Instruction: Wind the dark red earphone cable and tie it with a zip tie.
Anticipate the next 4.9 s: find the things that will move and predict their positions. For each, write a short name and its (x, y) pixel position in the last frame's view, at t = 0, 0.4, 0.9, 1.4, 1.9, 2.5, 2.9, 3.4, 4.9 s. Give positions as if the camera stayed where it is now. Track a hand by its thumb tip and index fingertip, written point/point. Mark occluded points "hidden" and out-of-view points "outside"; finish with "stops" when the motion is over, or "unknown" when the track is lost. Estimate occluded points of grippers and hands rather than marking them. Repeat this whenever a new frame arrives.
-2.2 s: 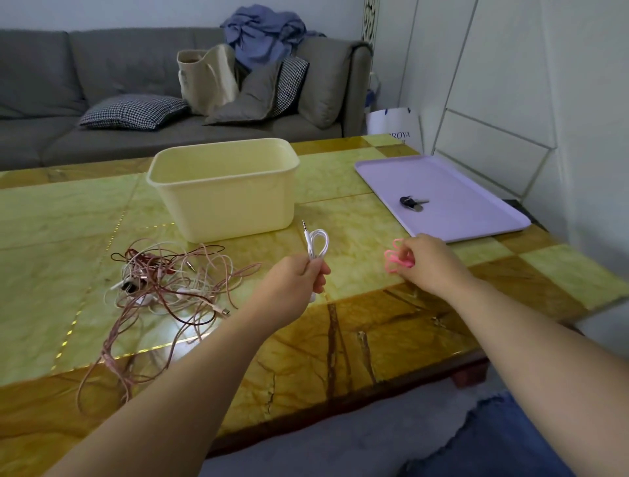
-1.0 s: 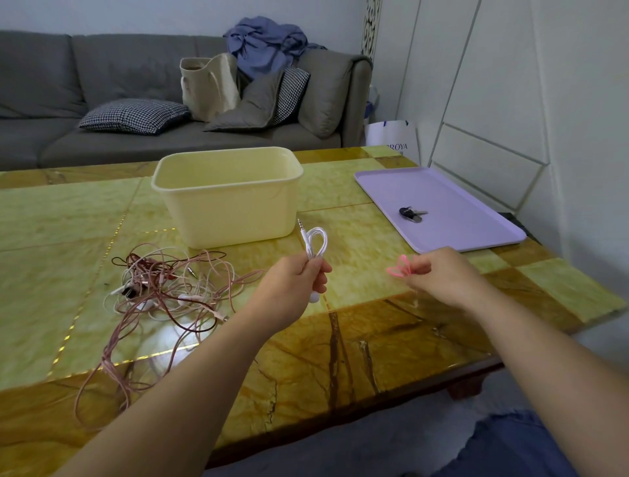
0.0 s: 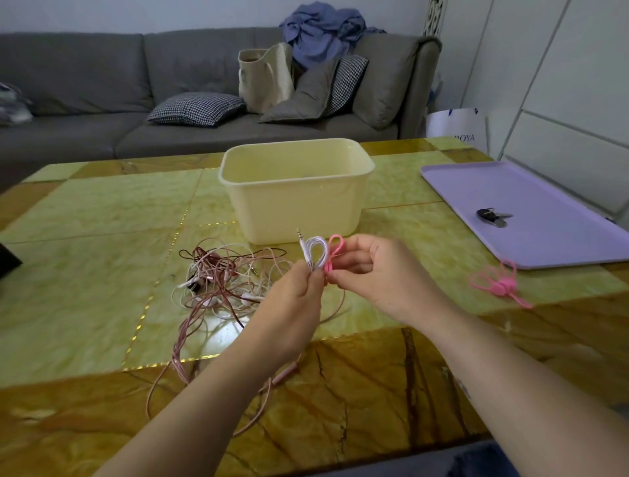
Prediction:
coiled white earphones: (316, 255) (320, 254) (334, 257) (338, 313) (335, 307) (332, 298) (333, 289) (334, 263) (370, 317)
pink silicone cable tie: (333, 254) (335, 252) (346, 270) (344, 262) (338, 277) (334, 270) (334, 277) (329, 260) (366, 300)
left hand: (319, 260)/(325, 285) (327, 257)/(324, 283) (340, 265)/(341, 294) (359, 287)/(370, 299) (344, 282)/(358, 289) (346, 276)/(358, 283) (333, 265)/(356, 272) (333, 249)/(355, 250) (373, 322)/(366, 319)
right hand: (324, 274)/(323, 255) (327, 272)/(328, 240) (338, 265)/(332, 266) (339, 257)/(319, 250) (336, 268)/(317, 273) (340, 269)/(320, 264) (338, 276)/(318, 266) (350, 272)/(349, 267) (362, 299)/(363, 289)

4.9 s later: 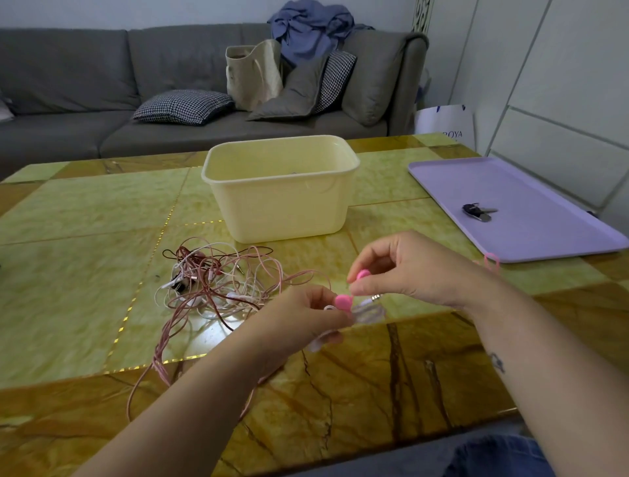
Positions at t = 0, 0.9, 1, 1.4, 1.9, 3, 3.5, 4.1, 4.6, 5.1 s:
coiled white earphones: (354, 313) (312, 255) (313, 260) (302, 275) (300, 281) (317, 257) (311, 196) hidden hidden hidden
pink silicone cable tie: (349, 296) (320, 257) (322, 261) (312, 271) (312, 274) (321, 256) (314, 190) hidden hidden hidden
loose white earphones: (236, 286) (236, 286) (236, 286) (236, 286) (236, 286) (236, 286) (236, 286) (236, 286) (204, 296) (220, 195)
tangled pink and dark red earphone cables: (197, 287) (197, 287) (197, 287) (197, 287) (197, 287) (197, 287) (197, 287) (197, 287) (159, 322) (126, 256)
left hand: (356, 318)/(350, 315) (309, 242)/(330, 259) (313, 247)/(335, 264) (321, 276)/(332, 270) (320, 263)/(336, 273) (324, 265)/(334, 263) (277, 257)/(281, 243) (216, 284)/(224, 256) (184, 307)/(193, 281) (113, 235)/(112, 216)
right hand: (345, 295)/(345, 285) (331, 268)/(321, 256) (332, 271)/(322, 260) (316, 271)/(316, 265) (315, 278)/(311, 267) (328, 256)/(325, 256) (324, 191)/(323, 188) (260, 218)/(244, 218) (254, 316)/(255, 293) (338, 174)/(340, 162)

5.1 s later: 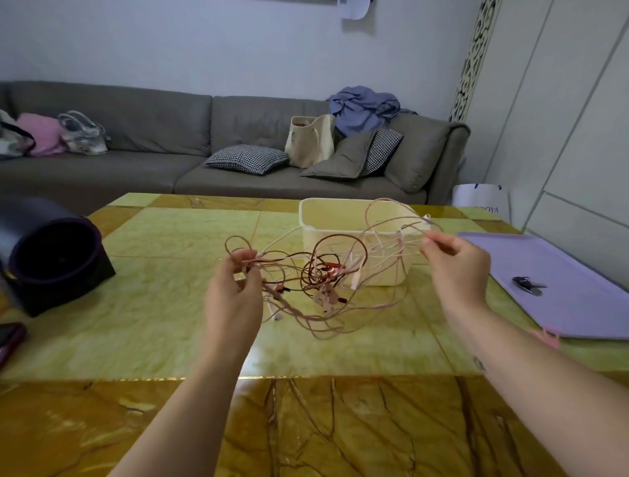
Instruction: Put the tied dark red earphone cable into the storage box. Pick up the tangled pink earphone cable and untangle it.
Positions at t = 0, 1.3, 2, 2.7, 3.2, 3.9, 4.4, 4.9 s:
loose white earphones: (383, 248) (356, 245) (329, 237) (373, 244) (375, 242) (289, 232) (316, 219) (333, 216)
tangled pink and dark red earphone cables: (319, 280) (316, 328) stops
left hand: (255, 263)/(260, 248) (292, 282)/(290, 282) (320, 237)/(325, 219) (355, 259)/(352, 246) (370, 263)/(368, 264) (230, 217)/(237, 220) (239, 236)/(256, 229) (327, 261)/(294, 223)
right hand: (426, 239)/(426, 229) (406, 218)/(397, 220) (332, 229)/(324, 213) (391, 178)/(341, 219) (372, 184)/(345, 219) (393, 263)/(386, 273) (419, 169)/(386, 195) (392, 163)/(370, 196)

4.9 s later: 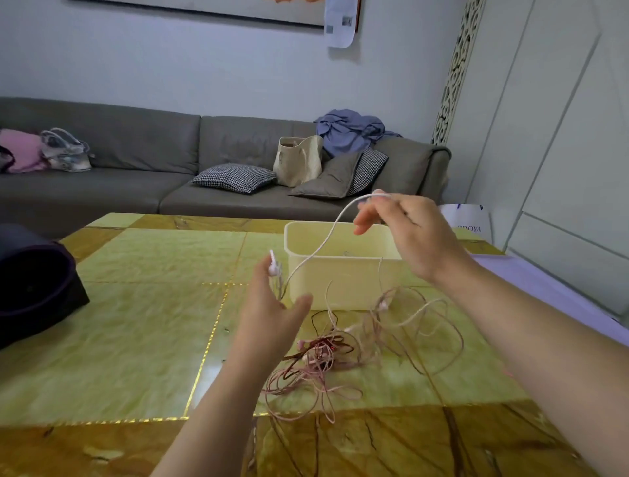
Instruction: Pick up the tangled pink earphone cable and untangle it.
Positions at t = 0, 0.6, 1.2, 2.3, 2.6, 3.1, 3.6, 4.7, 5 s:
loose white earphones: (314, 251) (350, 279) (341, 301) (350, 288) (353, 308) (353, 338) (360, 281) (377, 284) (387, 287)
tangled pink and dark red earphone cables: (319, 362) (319, 362) (319, 362) (319, 362) (319, 362) (319, 362) (319, 362) (315, 388) (317, 384)
left hand: (311, 291)/(278, 251) (390, 344)/(348, 275) (296, 318)/(259, 268) (304, 265)/(308, 242) (291, 303)/(293, 289) (335, 290)/(356, 247) (319, 295)/(331, 261) (351, 332)/(352, 331) (355, 326)/(359, 324)
right hand: (374, 195)/(353, 226) (327, 236)/(307, 235) (396, 263)/(406, 277) (401, 223)/(395, 243) (412, 276)/(408, 283) (330, 321)/(320, 263) (379, 230)/(384, 238) (366, 257)/(363, 266) (384, 261)/(384, 270)

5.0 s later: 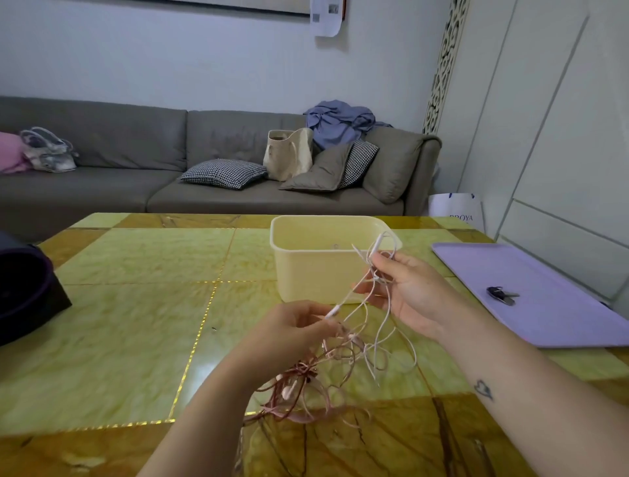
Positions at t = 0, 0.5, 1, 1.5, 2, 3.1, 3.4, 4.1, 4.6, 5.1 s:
loose white earphones: (371, 280) (377, 279) (410, 290) (388, 300) (400, 270) (406, 304) (411, 304) (403, 316) (390, 309) (376, 321)
tangled pink and dark red earphone cables: (300, 382) (299, 387) (298, 370) (319, 405) (282, 368) (231, 370) (235, 368) (271, 352) stops
left hand: (339, 321)/(344, 318) (343, 313)/(349, 336) (296, 307)/(287, 330) (335, 346)/(329, 352) (269, 304)/(269, 298) (258, 363)/(257, 341) (255, 350)/(256, 337) (399, 324)/(408, 321) (316, 291)/(324, 280) (316, 310)/(334, 296)
right hand: (368, 254)/(368, 263) (378, 247)/(375, 252) (415, 233)/(416, 237) (358, 246)/(361, 256) (391, 220)/(385, 236) (418, 267)/(412, 277) (408, 263)/(409, 273) (409, 285)/(396, 292) (458, 276)/(448, 270) (427, 290)/(441, 262)

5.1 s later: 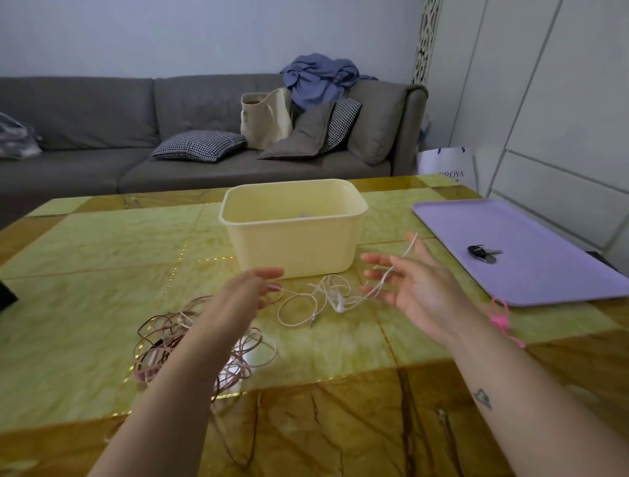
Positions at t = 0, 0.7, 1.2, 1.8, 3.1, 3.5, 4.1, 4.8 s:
loose white earphones: (334, 293) (325, 279) (326, 281) (328, 299) (324, 309) (320, 321) (340, 310) (353, 310)
left hand: (264, 287)/(286, 270) (300, 250)/(311, 254) (269, 245)/(285, 250) (295, 260)/(303, 265) (286, 262)/(297, 266) (303, 265)/(313, 270) (335, 279)/(354, 281) (293, 256)/(301, 256)
right hand: (387, 256)/(406, 223) (389, 236)/(408, 204) (357, 273)/(347, 281) (330, 291)/(331, 309) (348, 285)/(338, 304) (315, 311)/(318, 317) (352, 276)/(349, 283) (408, 266)/(410, 270)

